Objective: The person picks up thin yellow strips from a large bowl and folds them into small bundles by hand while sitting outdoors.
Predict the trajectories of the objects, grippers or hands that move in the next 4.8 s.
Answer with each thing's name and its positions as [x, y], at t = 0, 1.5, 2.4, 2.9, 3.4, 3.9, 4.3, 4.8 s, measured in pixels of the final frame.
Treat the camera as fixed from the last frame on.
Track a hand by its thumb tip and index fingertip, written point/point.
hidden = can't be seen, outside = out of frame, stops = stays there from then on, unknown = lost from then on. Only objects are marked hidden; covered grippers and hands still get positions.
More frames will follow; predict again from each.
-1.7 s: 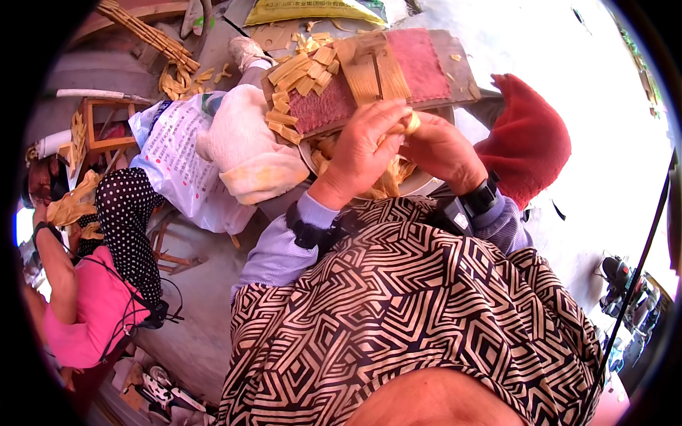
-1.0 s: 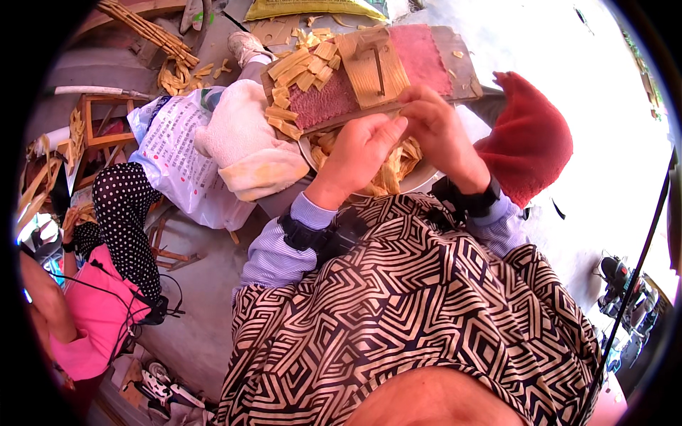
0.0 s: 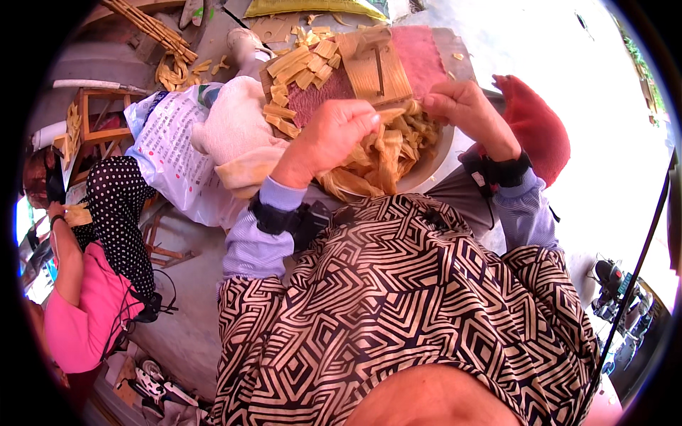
long yellow tofu skin strip: [392, 113] [364, 143] [393, 109] [391, 116] [399, 136] [404, 117] [382, 118] [394, 116]
left hand: [376, 120]/[372, 131] [378, 134]/[380, 142] [400, 137]/[399, 122] [393, 130]/[396, 103] [385, 137]/[406, 116] [398, 122]/[395, 125] [358, 136]/[356, 129] [381, 141]/[387, 133]
right hand: [423, 99]/[426, 110] [370, 131]/[386, 131] [406, 95]/[412, 105] [402, 120]/[409, 123] [394, 135]/[383, 135] [416, 120]/[416, 114] [426, 120]/[432, 91] [403, 123]/[400, 113]

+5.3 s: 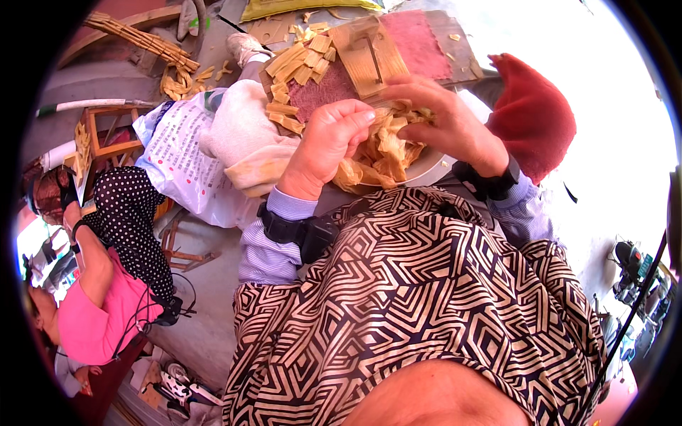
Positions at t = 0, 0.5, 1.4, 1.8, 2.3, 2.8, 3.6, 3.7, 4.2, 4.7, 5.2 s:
long yellow tofu skin strip: [386, 114] [381, 87] [393, 124] [397, 120] [365, 102] [358, 119] [361, 110] [393, 98] [384, 105] [388, 94] [376, 65]
left hand: [372, 114]/[377, 118] [362, 93]/[367, 94] [392, 101]/[399, 101] [396, 103]/[392, 112] [359, 124]/[361, 111] [358, 125]/[361, 117] [364, 109]/[363, 107] [380, 117]/[387, 120] [378, 118]/[377, 112] [375, 101]/[376, 102] [361, 66]/[362, 63]
right hand: [407, 123]/[393, 96] [405, 85]/[399, 80] [399, 98]/[397, 85] [400, 113]/[411, 122] [378, 113]/[386, 115] [358, 128]/[369, 125] [372, 117]/[371, 112] [395, 106]/[394, 99] [401, 122]/[382, 90] [407, 92]/[404, 89] [398, 56]/[396, 52]

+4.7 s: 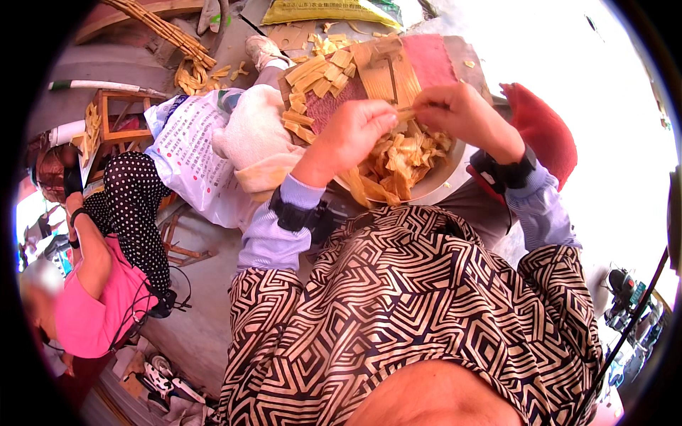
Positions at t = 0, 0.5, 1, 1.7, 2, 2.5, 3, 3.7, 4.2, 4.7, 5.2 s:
long yellow tofu skin strip: [404, 113] [394, 83] [392, 133] [429, 107] [421, 114] [418, 128] [394, 131] [398, 95] [401, 88] [379, 92] [418, 127]
left hand: [391, 119]/[391, 119] [380, 83]/[381, 80] [397, 114]/[397, 113] [432, 127]/[439, 124] [416, 130]/[420, 121] [417, 134]/[420, 121] [384, 145]/[386, 144] [383, 102]/[388, 99] [382, 90]/[385, 90] [364, 87]/[362, 87] [405, 134]/[413, 137]
right hand: [422, 113]/[418, 109] [416, 78]/[415, 73] [404, 111]/[405, 99] [426, 107]/[418, 95] [421, 117]/[417, 107] [415, 130]/[406, 124] [436, 114]/[439, 96] [420, 88]/[409, 89] [429, 81]/[422, 81] [418, 90]/[416, 83] [424, 97]/[435, 107]

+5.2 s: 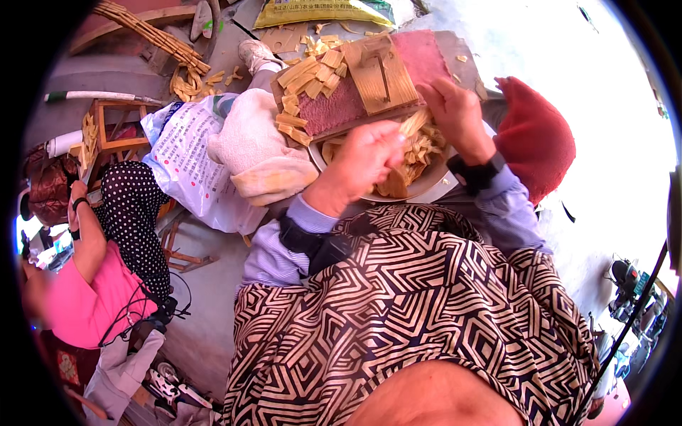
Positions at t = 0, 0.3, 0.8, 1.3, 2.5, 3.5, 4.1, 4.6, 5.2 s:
long yellow tofu skin strip: [412, 124] [414, 129] [415, 115] [411, 131] [399, 132] [383, 84] [397, 147] [411, 147] [412, 121]
left hand: [398, 131]/[407, 134] [402, 114]/[410, 120] [412, 132]/[418, 128] [412, 135]/[414, 116] [400, 133]/[389, 134] [373, 78]/[369, 76] [404, 109]/[413, 111] [400, 109]/[403, 115] [416, 140]/[424, 128]
right hand: [417, 93]/[429, 103] [400, 126]/[390, 135] [415, 114]/[414, 109] [409, 130]/[397, 129] [406, 143]/[399, 120] [401, 78]/[401, 73] [401, 109]/[407, 106] [407, 147]/[409, 160] [418, 128]/[406, 110]

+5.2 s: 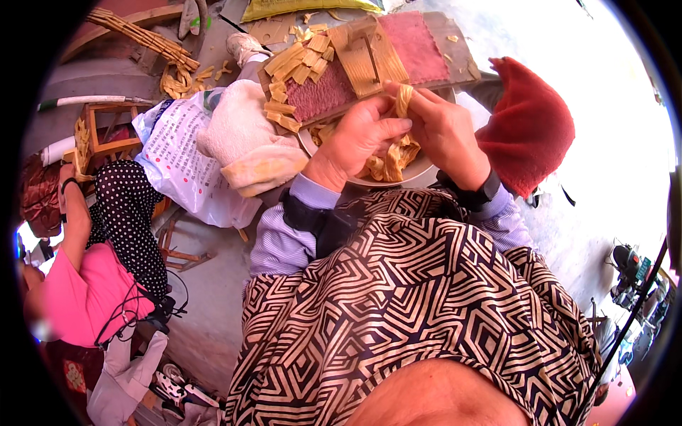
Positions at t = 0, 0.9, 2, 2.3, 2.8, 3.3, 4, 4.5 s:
long yellow tofu skin strip: [403, 101] [395, 114] [384, 110] [391, 118] [372, 74] [372, 70] [414, 95] [435, 87]
left hand: [408, 121]/[415, 109] [389, 127]/[394, 109] [369, 122]/[367, 122] [387, 126]/[384, 123] [354, 77]/[360, 75] [355, 64]/[353, 64] [399, 98]/[407, 105] [434, 111]/[446, 105]
right hand: [410, 108]/[396, 91] [404, 111]/[382, 113] [424, 105]/[431, 71] [403, 129]/[397, 113] [399, 62]/[388, 67] [397, 59]/[394, 51] [409, 66]/[422, 71] [430, 91]/[417, 73]

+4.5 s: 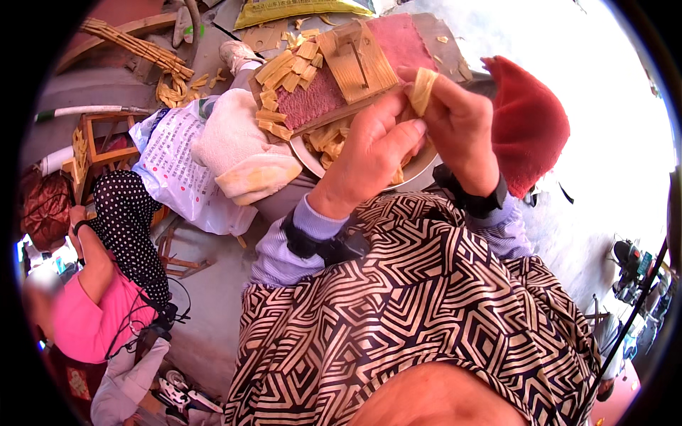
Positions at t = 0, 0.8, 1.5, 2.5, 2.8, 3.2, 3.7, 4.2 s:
long yellow tofu skin strip: [422, 91] [391, 121] [379, 128] [372, 89] [365, 72] [362, 94] [417, 147] [409, 91]
left hand: [421, 114]/[434, 107] [397, 125]/[394, 109] [372, 139]/[367, 139] [356, 96]/[358, 92] [347, 77]/[346, 76] [352, 95]/[352, 97] [395, 164]/[399, 147] [410, 104]/[424, 100]
right hand: [417, 94]/[403, 77] [391, 122]/[383, 121] [407, 137]/[400, 94] [394, 78]/[390, 75] [388, 65]/[384, 61] [394, 88]/[390, 78] [410, 115]/[421, 117] [407, 91]/[401, 91]

